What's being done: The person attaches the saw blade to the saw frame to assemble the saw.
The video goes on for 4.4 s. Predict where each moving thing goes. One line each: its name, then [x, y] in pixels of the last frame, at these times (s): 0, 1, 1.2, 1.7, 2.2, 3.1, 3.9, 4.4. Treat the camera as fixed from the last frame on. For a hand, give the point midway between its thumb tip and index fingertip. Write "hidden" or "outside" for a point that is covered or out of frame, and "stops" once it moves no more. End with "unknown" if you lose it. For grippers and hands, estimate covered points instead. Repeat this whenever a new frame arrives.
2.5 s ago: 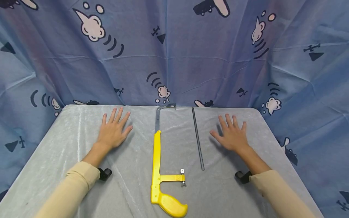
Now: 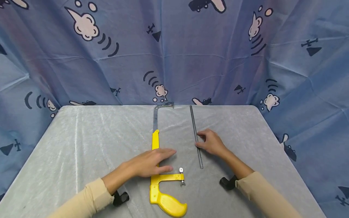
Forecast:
thin metal saw blade: [196, 137] [194, 136] [194, 136] [193, 136] [192, 136] [188, 135] [183, 134] [182, 135]
left hand: [180, 159] [180, 167] [181, 169] [182, 173] [183, 175] [182, 178] [179, 178] [178, 178]
right hand: [202, 139] [200, 138] [199, 138] [200, 137] [198, 137] [194, 135] [190, 136] [189, 136]

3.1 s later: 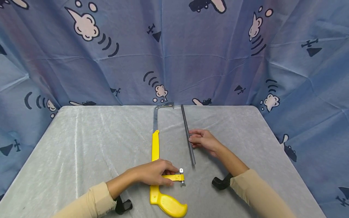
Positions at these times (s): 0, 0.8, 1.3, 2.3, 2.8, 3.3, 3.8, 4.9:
thin metal saw blade: [188, 135] [183, 135] [182, 135] [178, 137] stops
right hand: [195, 136] [190, 136] [189, 137] [185, 140] [184, 141] [183, 141] [183, 141] [189, 144]

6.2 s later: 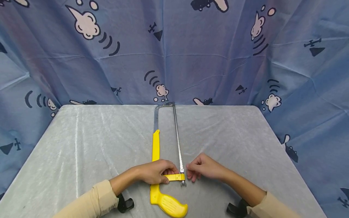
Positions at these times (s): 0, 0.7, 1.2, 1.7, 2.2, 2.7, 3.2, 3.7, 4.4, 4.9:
right hand: [193, 172] [192, 180] [192, 185] stops

